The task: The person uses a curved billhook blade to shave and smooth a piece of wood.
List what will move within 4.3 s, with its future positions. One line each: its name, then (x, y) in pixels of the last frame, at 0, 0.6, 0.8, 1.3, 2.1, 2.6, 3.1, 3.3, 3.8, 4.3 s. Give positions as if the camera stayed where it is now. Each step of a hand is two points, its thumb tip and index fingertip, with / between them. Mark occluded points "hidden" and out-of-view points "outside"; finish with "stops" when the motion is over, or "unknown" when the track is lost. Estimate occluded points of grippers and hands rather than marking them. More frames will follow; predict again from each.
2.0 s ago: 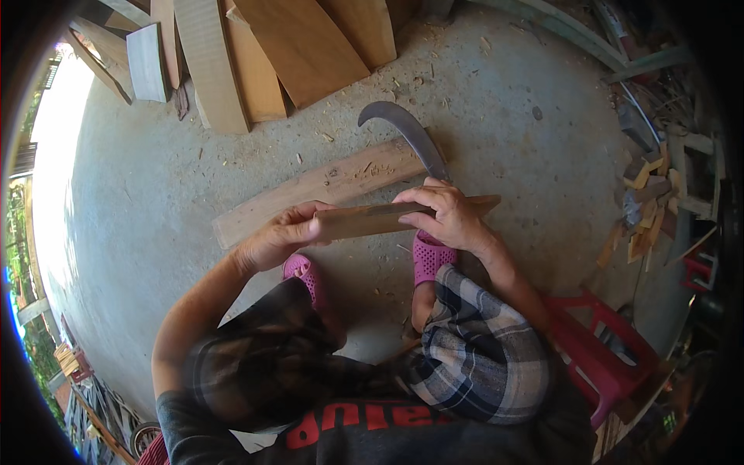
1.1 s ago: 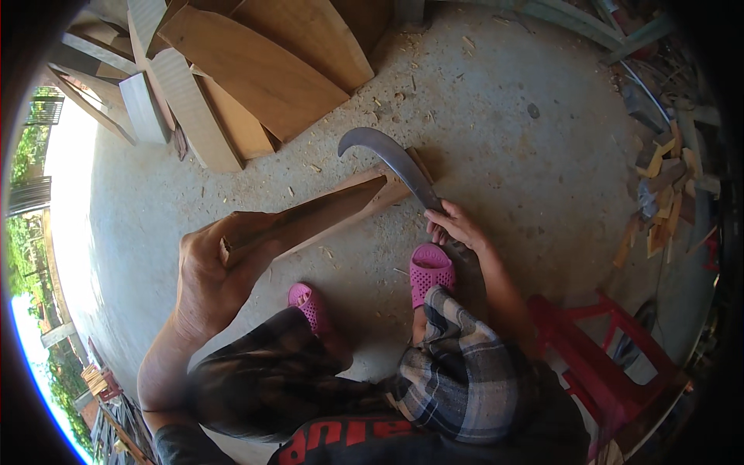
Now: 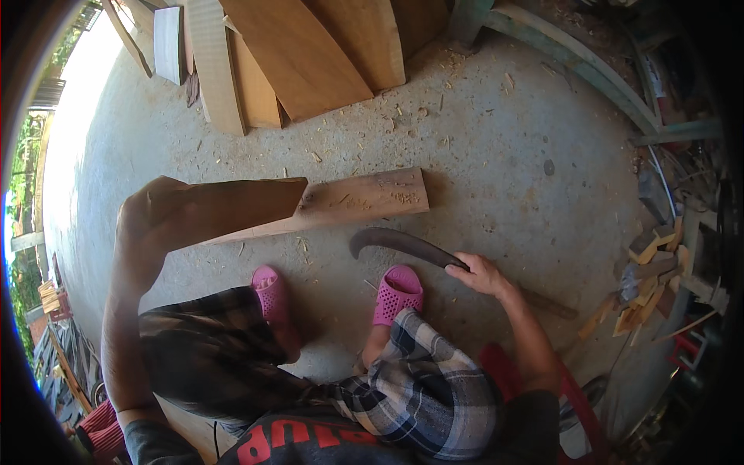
flat wooden board piece: (232, 207) (220, 188) (251, 174) (295, 143) (311, 135) (300, 136) (285, 139) (272, 140) (268, 150) (285, 166)
curved billhook with long wooden handle: (448, 260) (407, 182) (419, 206) (456, 195) (396, 165) (395, 166) (377, 163) (374, 164) (386, 160) (392, 181)
left hand: (188, 210)/(190, 198) (172, 204)/(173, 188) (204, 191)/(204, 171) (253, 150)/(252, 131) (281, 135)/(279, 118) (263, 135)/(265, 117) (246, 146)/(237, 126) (232, 143)/(224, 127) (212, 179)/(216, 152) (236, 204)/(235, 179)
right hand: (446, 269)/(450, 260) (412, 199)/(403, 179) (431, 217)/(435, 208) (454, 212)/(461, 209) (396, 194)/(410, 193) (393, 190)/(409, 187) (384, 187)/(401, 183) (372, 191)/(389, 188) (393, 185)/(404, 180) (391, 209)/(403, 206)

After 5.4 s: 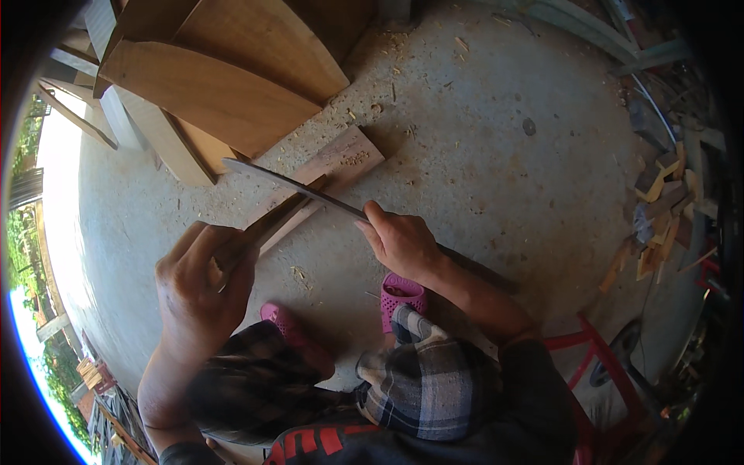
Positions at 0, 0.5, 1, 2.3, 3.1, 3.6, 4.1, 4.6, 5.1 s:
flat wooden board piece: (265, 228) (270, 230) (253, 223) (222, 206) (227, 201) (231, 205) (229, 205) (224, 207) (220, 208)
curved billhook with long wooden handle: (357, 214) (359, 210) (369, 203) (353, 183) (352, 192) (355, 187) (354, 188) (364, 207) (353, 205)
left hand: (243, 252)/(238, 241) (245, 257)/(241, 244) (214, 254)/(211, 233) (196, 206)/(197, 183) (199, 198)/(201, 180) (199, 202)/(201, 182) (199, 200)/(198, 180) (194, 200)/(192, 183) (192, 196)/(193, 181)
right hand: (360, 232)/(374, 229) (365, 221)/(378, 218) (378, 205)/(385, 199) (358, 202)/(369, 197) (357, 206)/(369, 200) (360, 207)/(371, 200) (357, 207)/(367, 202) (371, 221)/(378, 216) (357, 220)/(370, 217)

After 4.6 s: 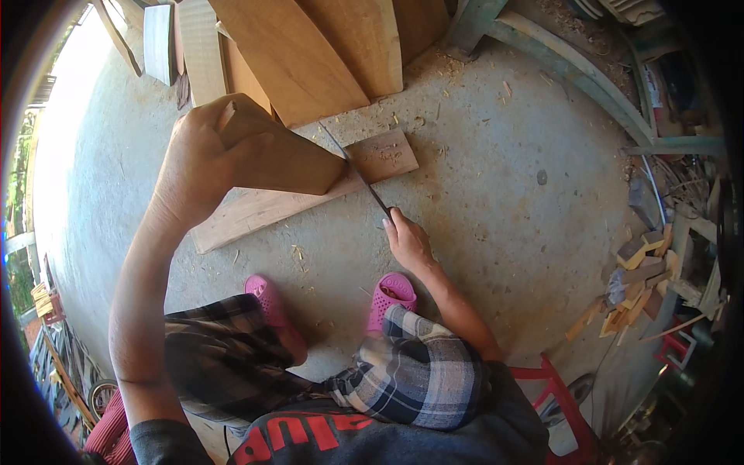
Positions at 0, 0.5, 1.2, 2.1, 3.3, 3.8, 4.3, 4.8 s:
flat wooden board piece: (288, 159) (283, 159) (285, 159) (287, 165) (278, 175) (284, 180) (288, 184) (278, 184)
curved billhook with long wooden handle: (382, 207) (381, 201) (393, 198) (375, 195) (372, 192) (376, 194) stops
left hand: (260, 140)/(260, 123) (260, 135)/(262, 121) (262, 140)/(259, 122) (255, 148)/(255, 130) (245, 160)/(244, 143) (249, 177)/(250, 157) (244, 177)/(246, 155) (236, 176)/(237, 157)
right hand: (386, 221)/(393, 218) (381, 216)/(394, 216) (390, 212)/(401, 212) (385, 203)/(395, 202) (373, 211)/(384, 207) (378, 213)/(390, 211) (378, 217)/(391, 215) (376, 213)/(389, 208)

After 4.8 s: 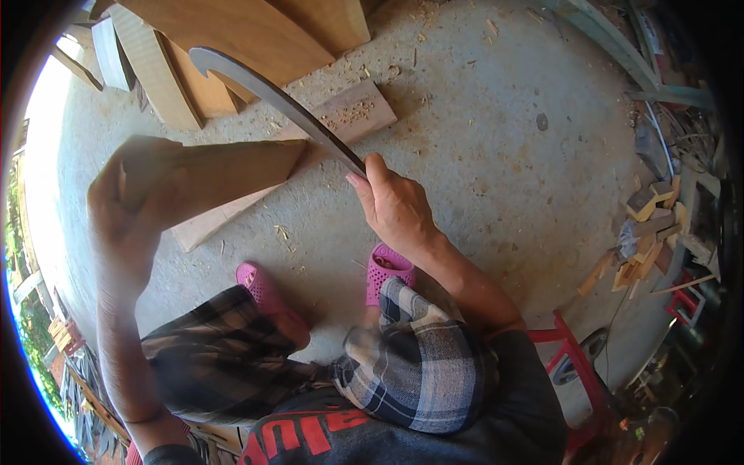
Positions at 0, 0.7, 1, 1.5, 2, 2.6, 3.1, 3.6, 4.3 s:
flat wooden board piece: (221, 174) (213, 180) (214, 182) (213, 189) (211, 195) (214, 202) (228, 253) (290, 248) (267, 235)
curved billhook with long wooden handle: (353, 163) (347, 169) (342, 177) (346, 173) (342, 175) (341, 173) (386, 163) stops
left hand: (171, 179)/(171, 156) (162, 183)/(162, 158) (163, 189)/(163, 161) (159, 194)/(160, 171) (158, 199)/(158, 175) (166, 215)/(166, 190) (222, 286)/(218, 254) (314, 329)/(313, 299) (312, 321)/(312, 276)
right hand: (354, 180)/(368, 172) (355, 182)/(367, 179) (348, 190)/(361, 186) (352, 182)/(365, 178) (347, 186)/(359, 182) (349, 183)/(361, 176) (324, 195)/(331, 191) (303, 222)/(297, 216) (348, 179)/(346, 176)

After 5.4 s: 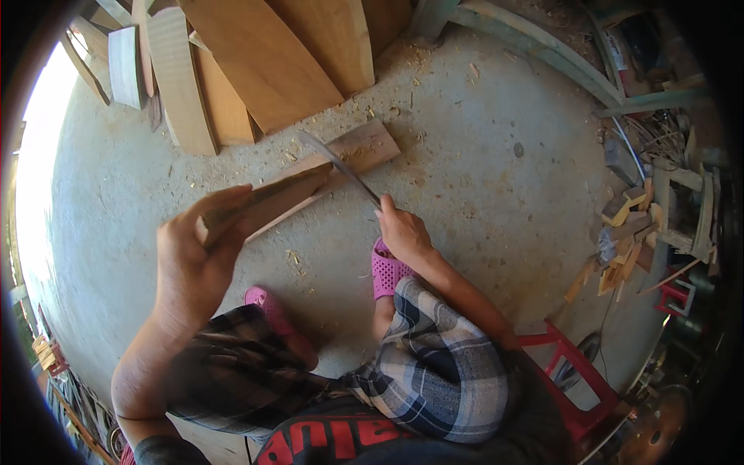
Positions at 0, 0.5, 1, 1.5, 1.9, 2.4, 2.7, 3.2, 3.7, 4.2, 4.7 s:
flat wooden board piece: (270, 202) (265, 204) (266, 198) (272, 193) (273, 192) (274, 198) (276, 202) (276, 208) (262, 209) stops
curved billhook with long wooden handle: (372, 196) (362, 191) (359, 187) (364, 182) (368, 178) (358, 183) (370, 186) (361, 180) (354, 182) (351, 191) (357, 196)
left hand: (237, 223)/(240, 189) (231, 218)/(232, 188) (234, 209)/(235, 185) (238, 199)/(239, 178) (240, 195)/(242, 171) (234, 208)/(237, 180) (237, 219)/(237, 188) (233, 229)/(234, 198) (219, 232)/(220, 201) (221, 230)/(218, 200) (226, 229)/(224, 200)
right hand: (379, 216)/(389, 213) (365, 206)/(376, 200) (363, 201)/(377, 197) (366, 198)/(377, 192) (371, 196)/(381, 190) (364, 198)/(376, 195) (371, 201)/(381, 198) (367, 200)/(377, 195) (361, 201)/(373, 195) (359, 201)/(371, 197) (360, 209)/(372, 205)

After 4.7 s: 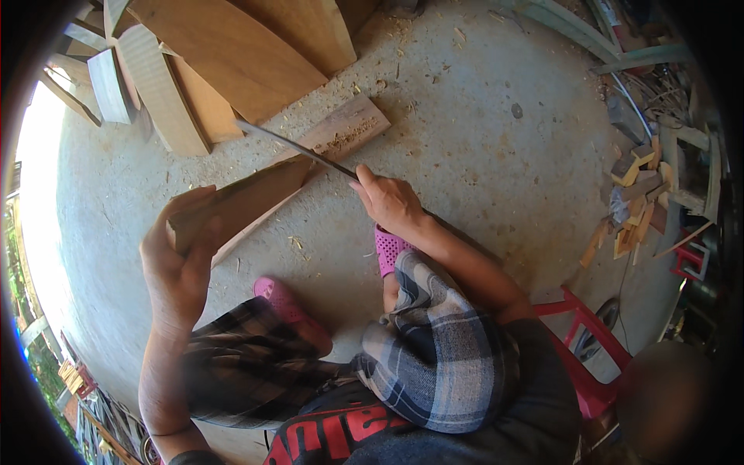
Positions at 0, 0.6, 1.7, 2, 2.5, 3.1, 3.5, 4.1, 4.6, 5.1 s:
flat wooden board piece: (244, 202) (252, 194) (235, 191) (235, 197) (232, 205) (240, 214) (241, 217) (238, 220) (237, 232) (240, 199)
left hand: (212, 222)/(208, 195) (215, 207)/(210, 182) (182, 208)/(178, 185) (184, 221)/(181, 197) (186, 227)/(181, 201) (199, 246)/(190, 221) (200, 248)/(188, 223) (197, 247)/(187, 221) (198, 260)/(188, 236) (193, 226)/(185, 204)

